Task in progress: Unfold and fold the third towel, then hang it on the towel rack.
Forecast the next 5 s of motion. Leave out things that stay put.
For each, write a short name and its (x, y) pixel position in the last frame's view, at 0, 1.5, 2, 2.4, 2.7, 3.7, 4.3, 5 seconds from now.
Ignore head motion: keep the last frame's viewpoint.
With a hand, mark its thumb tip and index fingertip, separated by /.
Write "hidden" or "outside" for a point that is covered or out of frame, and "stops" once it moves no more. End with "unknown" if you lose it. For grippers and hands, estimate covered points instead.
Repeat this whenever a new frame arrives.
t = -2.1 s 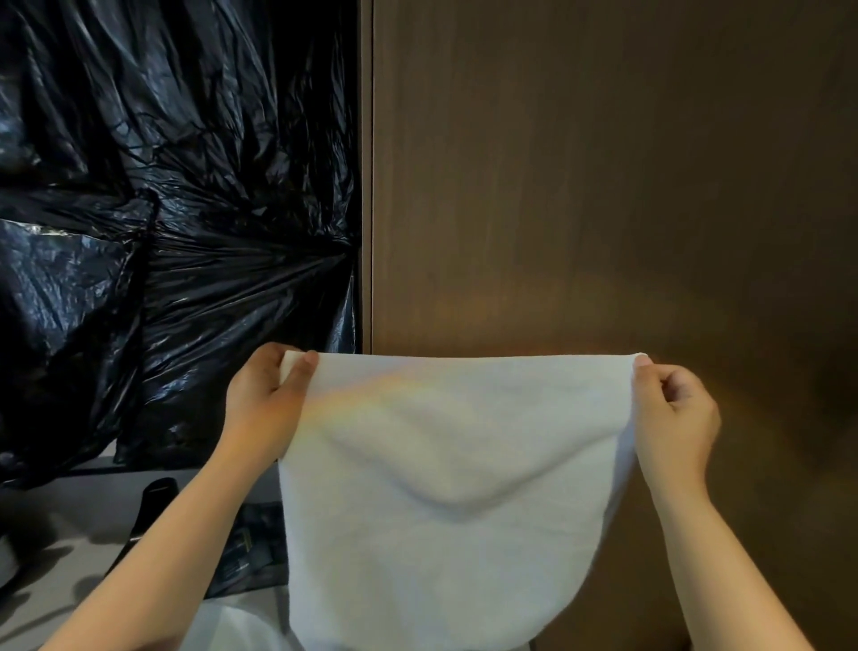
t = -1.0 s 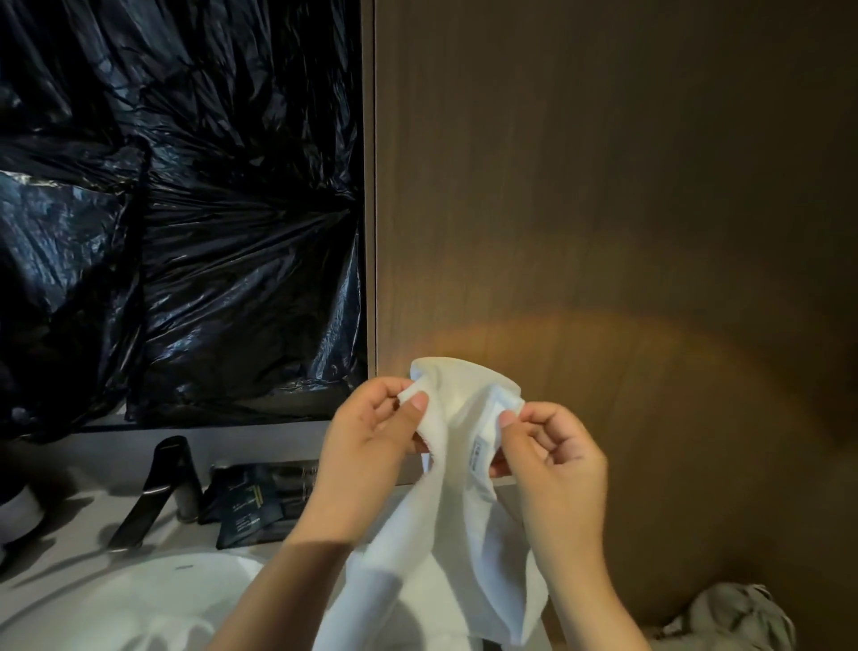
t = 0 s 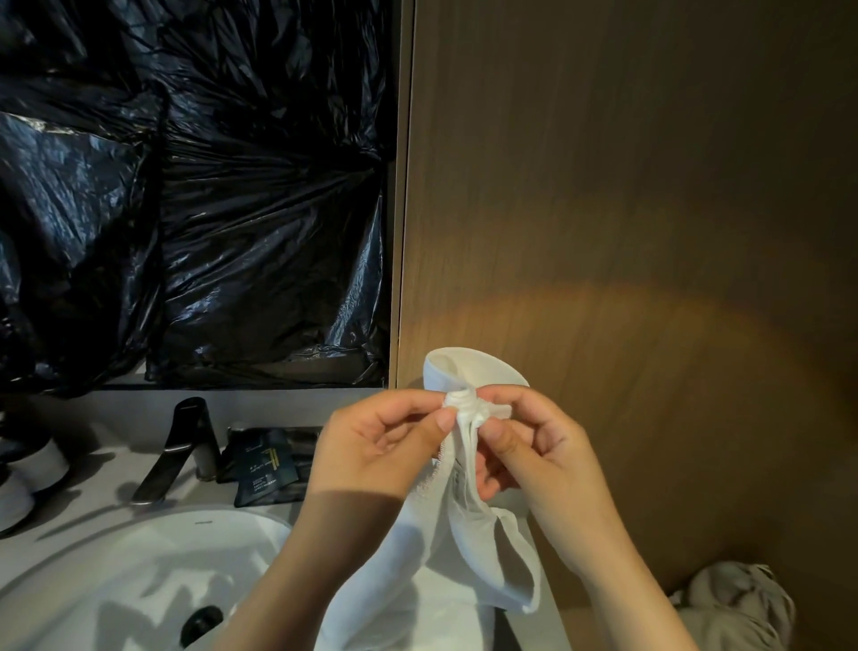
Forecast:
white hand towel: (440, 517) (419, 516) (408, 437) (452, 422) (451, 431) (508, 479) (505, 481) (520, 455)
left hand: (451, 419)/(465, 403) (413, 375)/(421, 349) (353, 280)/(359, 253) (344, 259)/(348, 224) (361, 251)/(363, 219) (471, 377)/(443, 336) (446, 372)/(434, 412) (460, 431)/(440, 451)
right hand: (482, 424)/(467, 408) (471, 440)/(469, 425) (530, 368)/(540, 379) (563, 283)/(576, 263) (588, 287)/(574, 295) (524, 295)/(519, 305) (504, 279)/(502, 293) (525, 232)/(532, 250)

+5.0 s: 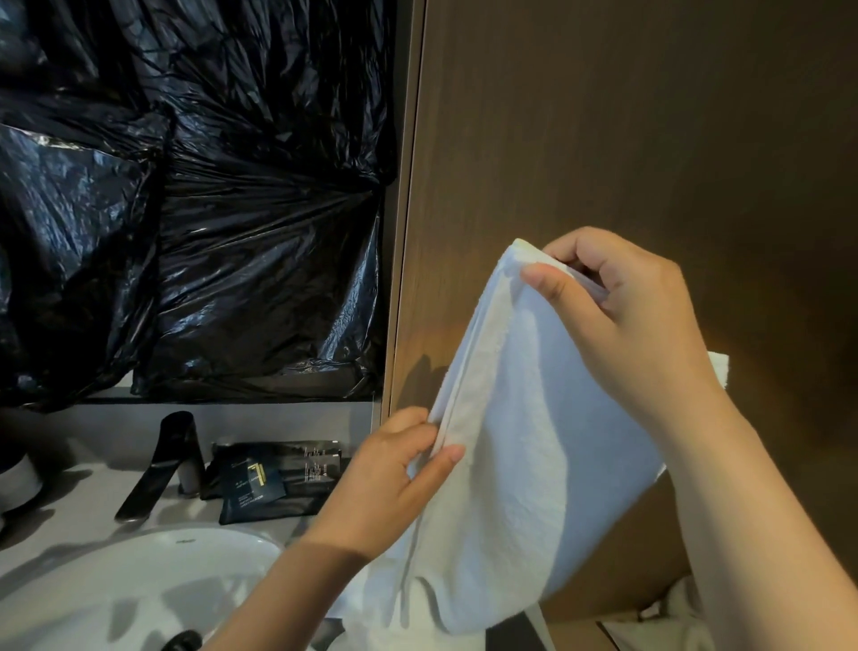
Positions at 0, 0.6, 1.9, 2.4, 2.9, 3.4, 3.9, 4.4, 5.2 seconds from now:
white hand towel: (516, 463) (453, 498) (440, 633) (435, 637) (429, 632) (424, 635) (420, 632) (433, 623) (493, 619)
left hand: (458, 441)/(437, 461) (392, 412)/(356, 452) (418, 524)/(396, 545) (378, 540)/(364, 556) (349, 509)/(321, 542) (345, 515)/(325, 532) (316, 520)/(319, 546) (334, 523)/(319, 512) (529, 514)/(508, 532)
right hand: (523, 259)/(528, 275) (575, 321)/(571, 351) (572, 559)/(573, 587) (569, 559)/(570, 589) (568, 555)/(570, 585) (567, 558)/(561, 592) (568, 582)/(563, 619) (568, 556)/(568, 581) (593, 545)/(591, 551)

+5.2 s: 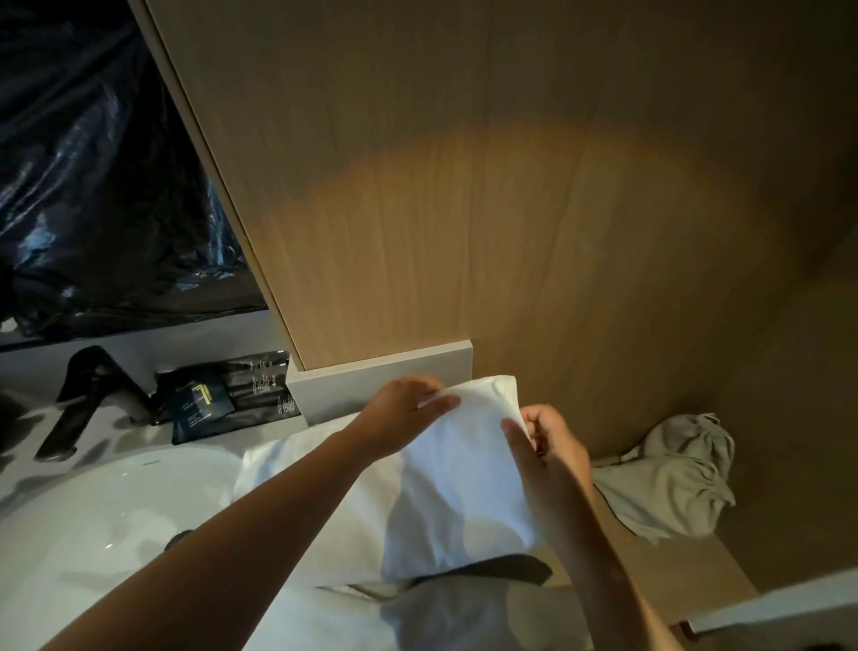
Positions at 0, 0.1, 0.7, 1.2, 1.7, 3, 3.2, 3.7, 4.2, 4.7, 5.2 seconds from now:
white hand towel: (409, 499) (410, 498) (417, 493) (446, 476) outside hidden hidden hidden hidden hidden hidden
left hand: (454, 394)/(435, 415) (453, 393)/(432, 411) (466, 376)/(462, 386) (514, 348)/(505, 363) outside unknown
right hand: (508, 418)/(511, 423) (508, 412)/(512, 425) (519, 460)/(527, 469) (586, 514)/(588, 526) unknown

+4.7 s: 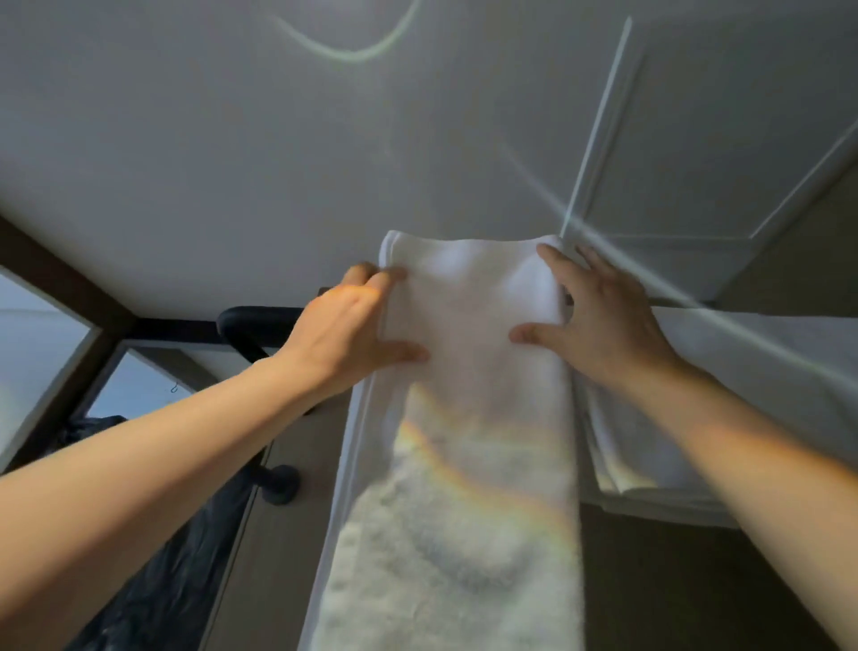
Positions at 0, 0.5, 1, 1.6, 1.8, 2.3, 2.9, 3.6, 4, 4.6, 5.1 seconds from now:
white hand towel: (463, 463) (476, 478) (489, 491) (455, 494) (455, 497) (471, 404) (472, 413) (467, 424) (465, 429) (464, 430) (476, 383)
left hand: (426, 355)/(402, 267) (440, 333)/(409, 307) (424, 333)/(387, 285) (397, 353)/(395, 383) (398, 352)/(401, 382) (398, 257)/(386, 284) (410, 313)/(368, 306) (410, 407)/(389, 405) (372, 345)/(376, 371) (387, 373)/(377, 411) (396, 287)/(383, 300)
right hand: (506, 331)/(541, 243) (508, 305)/(524, 319) (481, 340)/(495, 298) (554, 370)/(568, 354) (546, 405)/(568, 442) (549, 275)/(571, 314) (529, 322)/(550, 309) (547, 448)/(553, 425) (513, 472)/(543, 434) (522, 431)/(538, 404) (539, 311)/(566, 342)

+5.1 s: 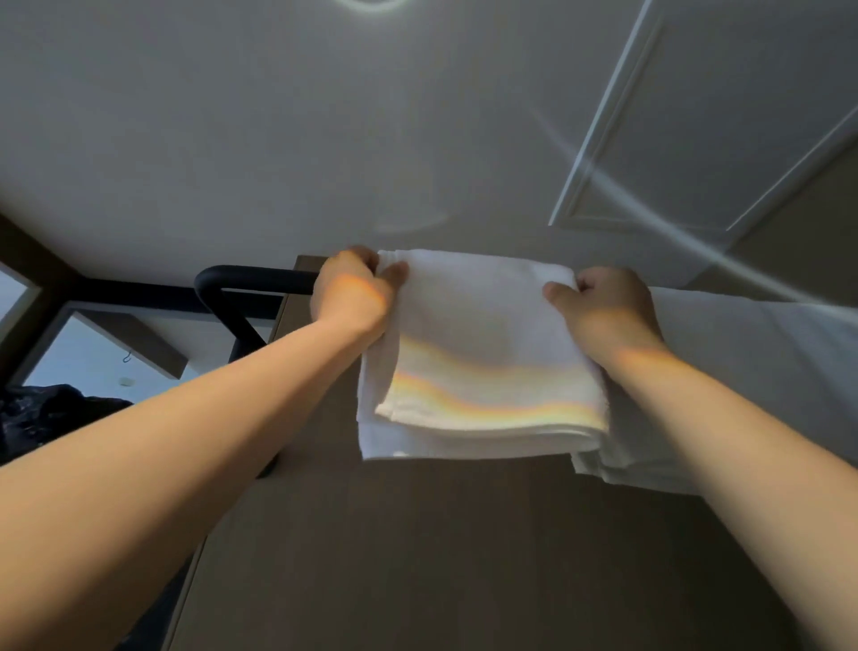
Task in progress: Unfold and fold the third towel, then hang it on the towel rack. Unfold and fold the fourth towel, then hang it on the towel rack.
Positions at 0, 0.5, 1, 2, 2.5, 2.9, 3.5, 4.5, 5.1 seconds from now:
white hand towel: (480, 356) (483, 370) (477, 372) (461, 366) (485, 366) (481, 368) (484, 366) hidden hidden
left hand: (400, 253)/(383, 267) (415, 277)/(391, 316) (426, 336)/(426, 355) (381, 408)/(397, 424) (412, 397)/(391, 374) (409, 406)/(402, 410) (418, 417)/(415, 410) outside unknown
right hand: (547, 285)/(576, 317) (548, 295)/(590, 328) (545, 397)/(555, 422) (526, 432)/(519, 434) (573, 431)/(569, 432) (574, 447)/(587, 448) (582, 447)/(603, 455) outside unknown

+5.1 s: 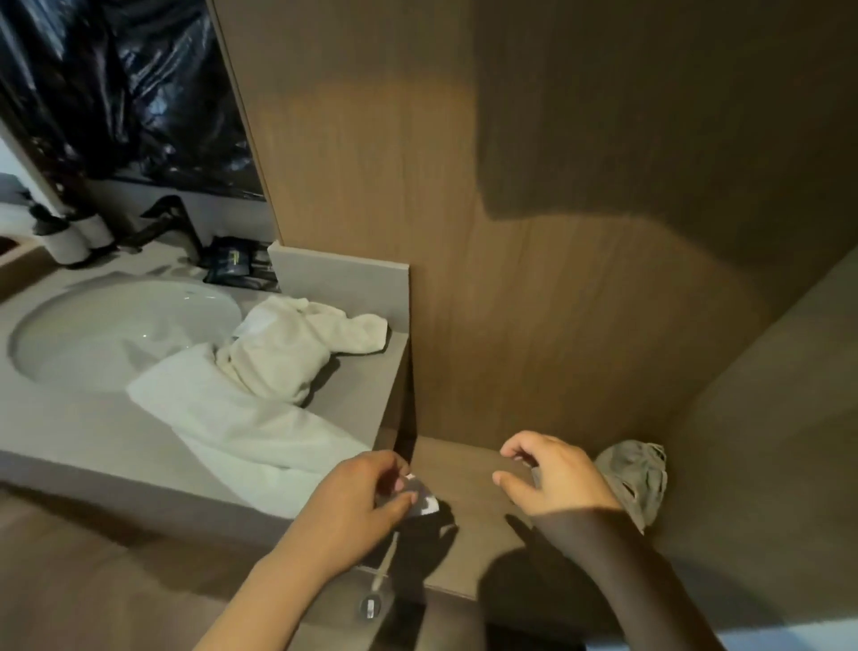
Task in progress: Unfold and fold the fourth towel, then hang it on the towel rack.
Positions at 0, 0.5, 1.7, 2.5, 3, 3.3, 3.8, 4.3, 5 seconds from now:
white hand towel: (292, 346) (292, 346) (292, 346) (290, 347) (284, 334) (284, 334) (275, 340) (275, 321) (283, 323)
left hand: (420, 493)/(415, 485) (276, 470)/(276, 466) (213, 356)/(215, 352) (258, 346)/(266, 333) (259, 322)/(257, 324) (269, 329)/(276, 310) (259, 308)/(259, 311) (234, 279)/(218, 285) (214, 248)/(207, 259)
right hand: (490, 467)/(493, 449) (347, 449)/(352, 435) (284, 342)/(294, 333) (300, 340)/(310, 342) (296, 290)/(285, 283) (301, 294)/(304, 291) (280, 308)/(305, 286) (329, 266)/(318, 256) (304, 242)/(319, 269)

